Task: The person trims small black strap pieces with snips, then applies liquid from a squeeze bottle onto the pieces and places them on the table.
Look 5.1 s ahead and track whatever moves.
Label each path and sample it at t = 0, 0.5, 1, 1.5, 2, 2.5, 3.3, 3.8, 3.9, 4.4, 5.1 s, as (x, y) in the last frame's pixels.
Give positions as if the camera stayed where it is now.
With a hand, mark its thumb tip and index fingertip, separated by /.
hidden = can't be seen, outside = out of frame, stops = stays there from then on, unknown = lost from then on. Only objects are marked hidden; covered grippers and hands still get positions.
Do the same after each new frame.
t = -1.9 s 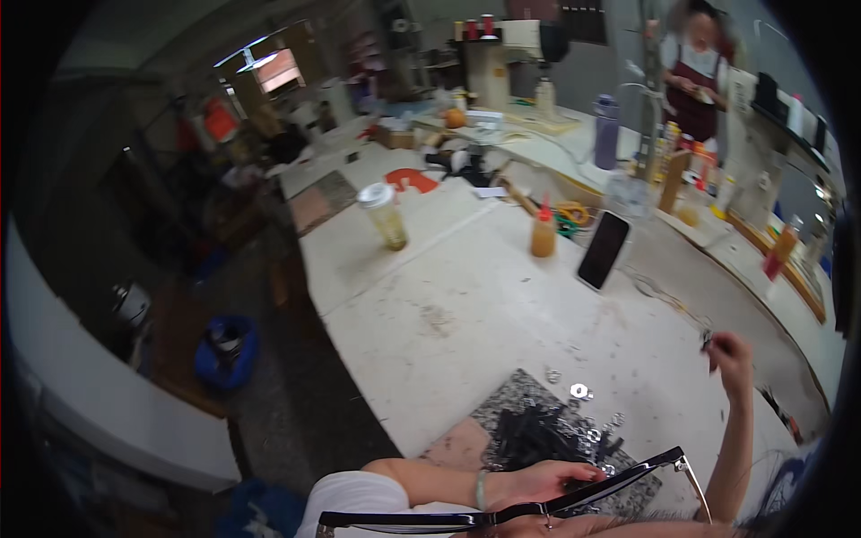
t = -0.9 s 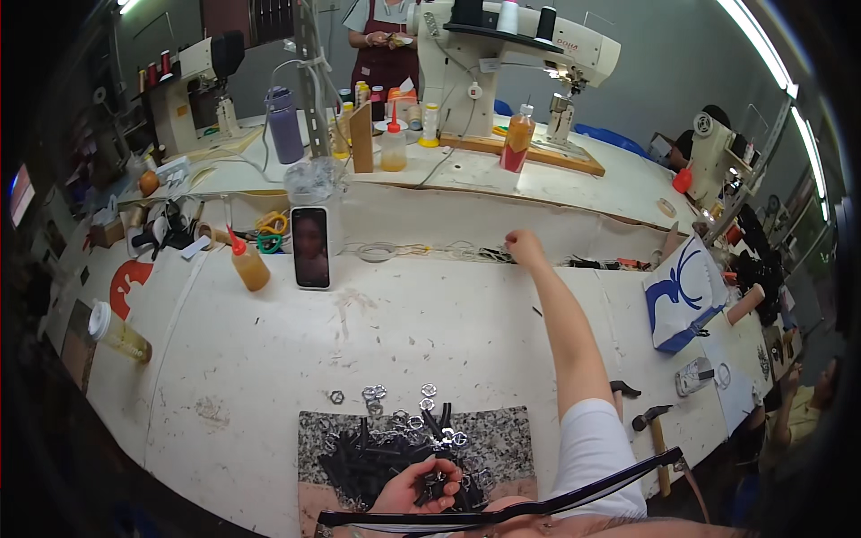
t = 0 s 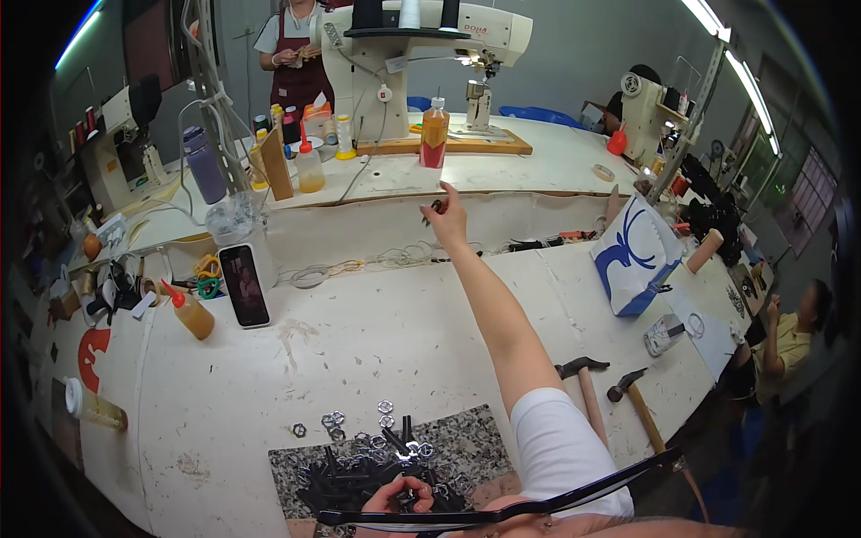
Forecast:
black thread snips: (439, 207) (490, 210) (544, 288) (580, 476) (575, 478) (639, 432) (583, 403) (433, 265) (408, 264) (436, 266) (438, 264)
hammer with pale pink handle: (589, 394) (589, 394) (589, 394) (589, 394) (589, 394) (589, 394) (597, 408) (433, 248) (410, 249) (416, 247) (418, 248)
hammer with tan wooden handle: (639, 406) (639, 406) (639, 406) (639, 406) (639, 406) (638, 400) (647, 384) stops
bunch of black strap pieces with metal rings: (406, 499) (401, 496) (415, 506) (425, 507) (426, 524) hidden hidden hidden hidden hidden hidden
left hand: (392, 489)/(417, 496) (393, 491)/(415, 493) (409, 482)/(424, 490) (426, 485)/(441, 491) (421, 495)/(424, 520) (578, 436)/(572, 438) (541, 400)/(535, 399) (552, 413)/(547, 413) (555, 415)/(549, 415) (563, 413)/(560, 412) (532, 391)/(534, 394)
right hand: (425, 207)/(434, 203) (497, 217)/(494, 214) (550, 288)/(553, 288) (566, 476)/(571, 476) (569, 473)/(570, 473) (639, 433)/(646, 416) (584, 410)/(582, 391) (441, 272)/(416, 248) (417, 268)/(397, 248) (449, 262)/(433, 261) (449, 267)/(449, 263)

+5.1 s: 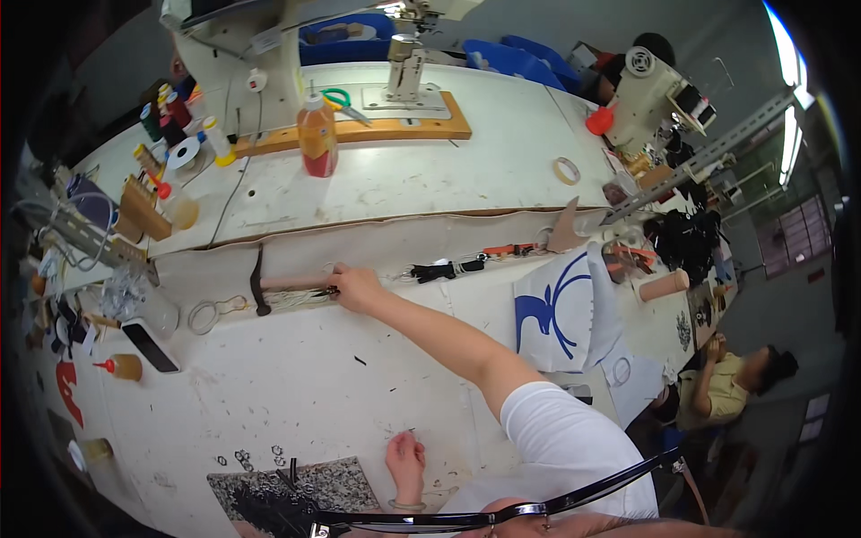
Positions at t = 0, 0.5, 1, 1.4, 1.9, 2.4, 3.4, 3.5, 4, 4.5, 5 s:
black thread snips: (327, 292) (461, 303) (464, 260) (495, 279) (490, 247) (473, 330) (482, 304) (459, 321) (443, 259) (469, 263) (443, 345)
bunch of black strap pieces with metal rings: hidden (420, 384) (422, 365) (427, 373) (430, 377) (434, 372) (436, 376) (435, 375) (366, 309) (383, 346) (402, 385)
left hand: (410, 437)/(413, 436) (413, 360)/(428, 363) (405, 350)/(425, 341) (420, 353)/(440, 354) (427, 358)/(442, 360) (426, 351)/(450, 349) (430, 353)/(454, 358) (431, 355)/(453, 358) (380, 305)/(376, 300) (360, 281)/(350, 287) (392, 365)/(409, 366)
right hand: (339, 295)/(340, 289) (450, 311)/(453, 304) (459, 279)/(467, 274) (478, 284)/(480, 284) (483, 261)/(493, 256) (458, 350)/(460, 340) (464, 315)/(464, 312) (446, 331)/(446, 324) (437, 267)/(443, 265) (450, 276)/(454, 279) (426, 361)/(425, 355)

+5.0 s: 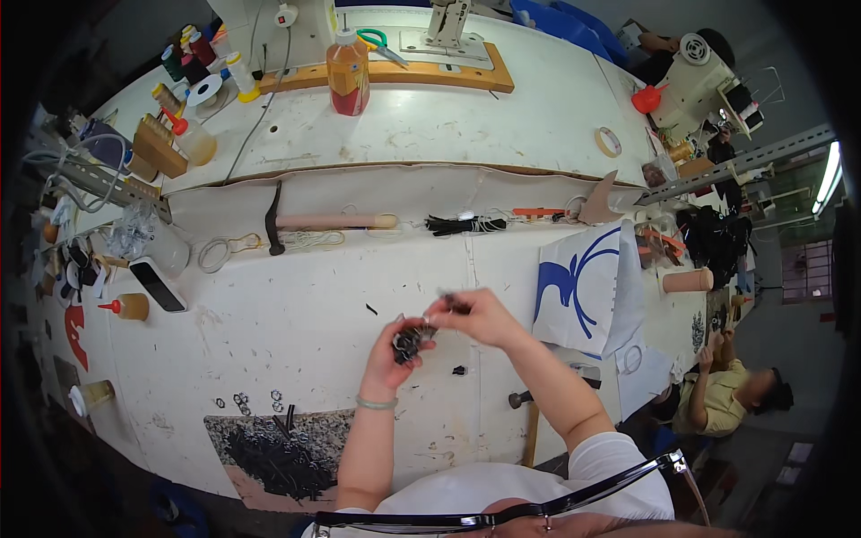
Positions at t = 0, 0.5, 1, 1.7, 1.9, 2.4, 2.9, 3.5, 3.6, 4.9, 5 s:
black thread snips: (456, 304) (472, 218) (474, 212) (480, 302) (528, 235) (500, 293) (459, 370) (343, 501) (338, 499) (335, 448) (312, 437)
bunch of black strap pieces with metal rings: (409, 342) (430, 380) (434, 362) (440, 337) (442, 335) (428, 381) (408, 406) (327, 536) (326, 537) hidden hidden
bundle of black cords: (464, 225) (454, 216) (371, 234) stops
left hand: (401, 319)/(418, 322) (438, 364)/(442, 361) (463, 377)/(457, 368) (441, 324)/(448, 309) (437, 321)/(447, 309) (424, 365)/(436, 361) (397, 390)/(412, 387) (315, 528)/(314, 523) (314, 530)/(312, 526) (330, 470)/(324, 468) (335, 470)/(328, 467)
right hand: (436, 319)/(436, 312) (476, 227)/(471, 216) (473, 224)/(477, 218) (466, 307)/(460, 297) (513, 239)/(512, 241) (567, 214)/(569, 217) (445, 383)/(442, 377) (351, 505)/(345, 499) (341, 505)/(335, 499) (327, 454)/(334, 456) (311, 443)/(317, 446)

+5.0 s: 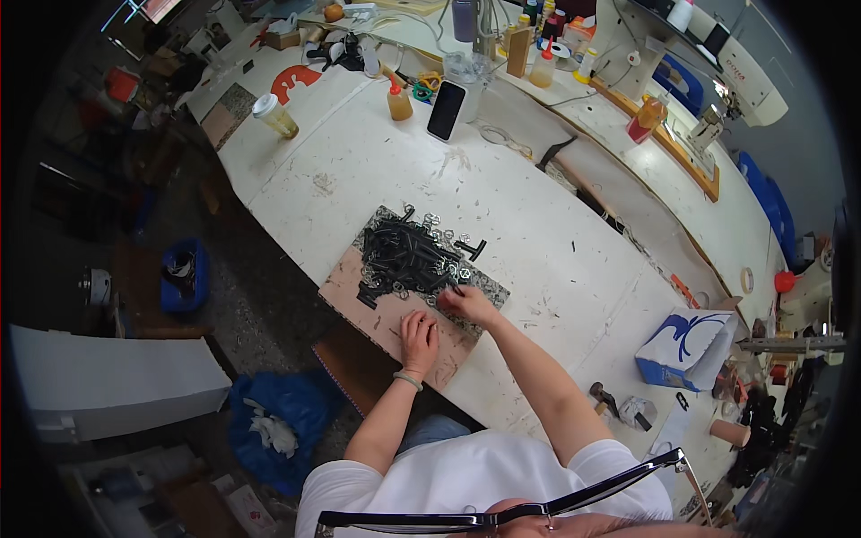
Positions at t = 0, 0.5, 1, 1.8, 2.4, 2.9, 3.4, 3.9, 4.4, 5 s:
black thread snips: (455, 288) (515, 395) (544, 383) (544, 383) (538, 375) (461, 362) (391, 347) (382, 347) (399, 369) (394, 365)
small black strap piece with metal ring: hidden hidden hidden hidden hidden (401, 322) (356, 334) (365, 328) (385, 357) (380, 358)
left hand: (432, 329)/(431, 322) (444, 338)/(431, 315) (419, 309)/(419, 292) (418, 448)/(413, 439) (421, 333)/(434, 328) (412, 307)/(421, 306) (374, 332)/(392, 332) (376, 330)/(390, 331) (389, 353)/(401, 352) (385, 354)/(394, 351)
right hand: (447, 291)/(443, 301) (503, 399)/(507, 399) (536, 400)/(567, 382) (432, 493)/(434, 492) (538, 376)/(546, 373) (453, 355)/(466, 350) (380, 335)/(387, 329) (379, 350)/(389, 343) (395, 365)/(401, 358) (396, 364)/(397, 356)

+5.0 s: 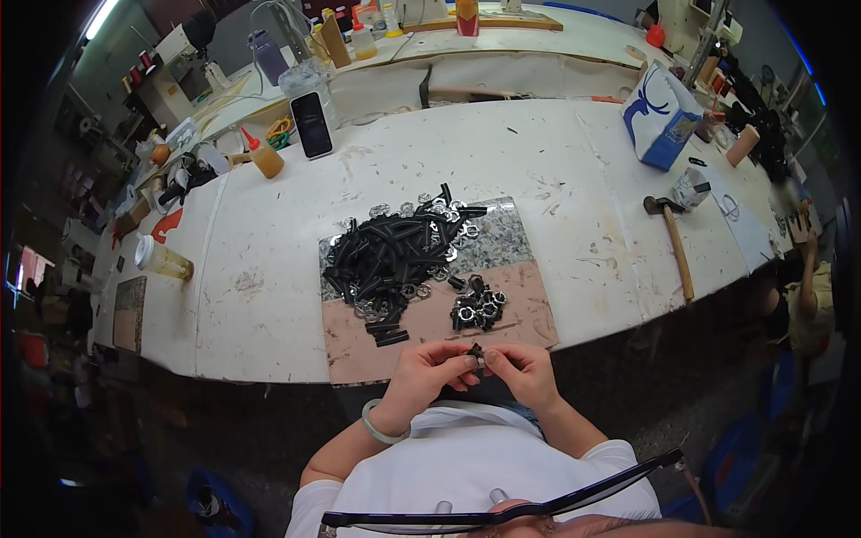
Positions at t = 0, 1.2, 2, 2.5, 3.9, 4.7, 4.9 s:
black thread snips: (490, 363) (482, 326) (488, 326) (506, 301) (469, 320) (460, 335) (459, 335)
small black strap piece with metal ring: (475, 354) (438, 335) (439, 329) (379, 307) (247, 293) stops
left hand: (468, 360)/(474, 351) (443, 353)/(439, 318) (442, 348)/(444, 330) (373, 317)/(372, 305) (427, 342)/(428, 328) stops
right hand: (491, 358)/(481, 354) (463, 342)/(458, 342) (465, 337)/(458, 335) (488, 307)/(490, 296) (448, 335)/(443, 315) (451, 344)/(451, 322) (451, 345)/(452, 327)

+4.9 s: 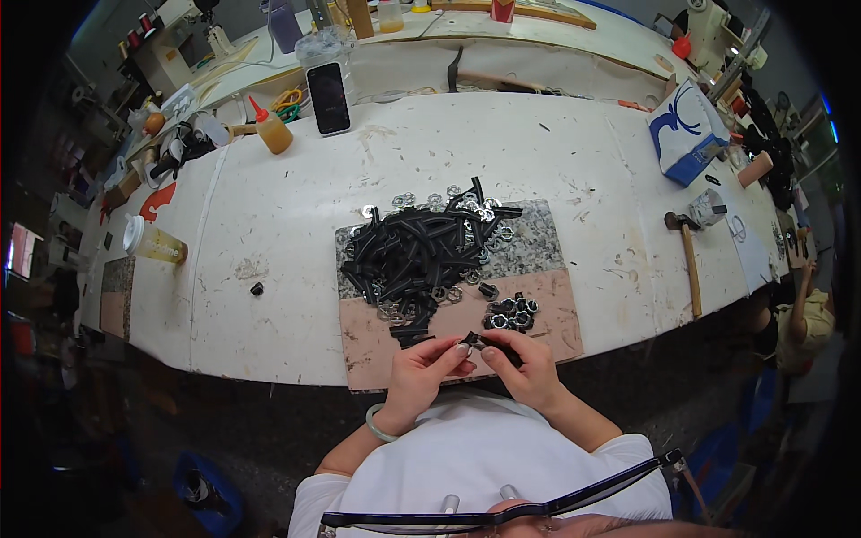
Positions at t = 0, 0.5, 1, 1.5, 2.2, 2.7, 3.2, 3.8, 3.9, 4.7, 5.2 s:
black thread snips: (496, 346) (495, 351) (498, 353) (510, 334) (516, 342) (502, 339) (516, 332) (496, 287) (514, 285) (500, 327) (492, 349)
small black strap piece with metal ring: (471, 340) (473, 344) (476, 346) (478, 346) (473, 352) (464, 350) (436, 335) (311, 316) stops
small black strap piece with metal ring: (488, 291) (488, 291) (488, 291) (488, 291) (488, 291) (488, 291) (488, 291) (490, 291) (488, 291) (463, 348) (462, 340)
left hand: (459, 353)/(464, 340) (462, 353)/(467, 340) (466, 355)/(470, 344) (467, 356)/(472, 345) (469, 363)/(474, 342) (459, 358)/(465, 341) (425, 341)/(429, 328) (309, 320)/(296, 307) (332, 322)/(314, 304) (457, 358)/(462, 340) (452, 352)/(456, 337)
right hand: (488, 356)/(488, 337) (486, 357)/(484, 341) (490, 356)/(483, 345) (495, 341)/(490, 347) (487, 352)/(483, 349) (481, 351)/(473, 344) (493, 340)/(489, 332) (497, 296)/(495, 278) (487, 305)/(490, 286) (482, 345)/(478, 342) (488, 356)/(481, 338)

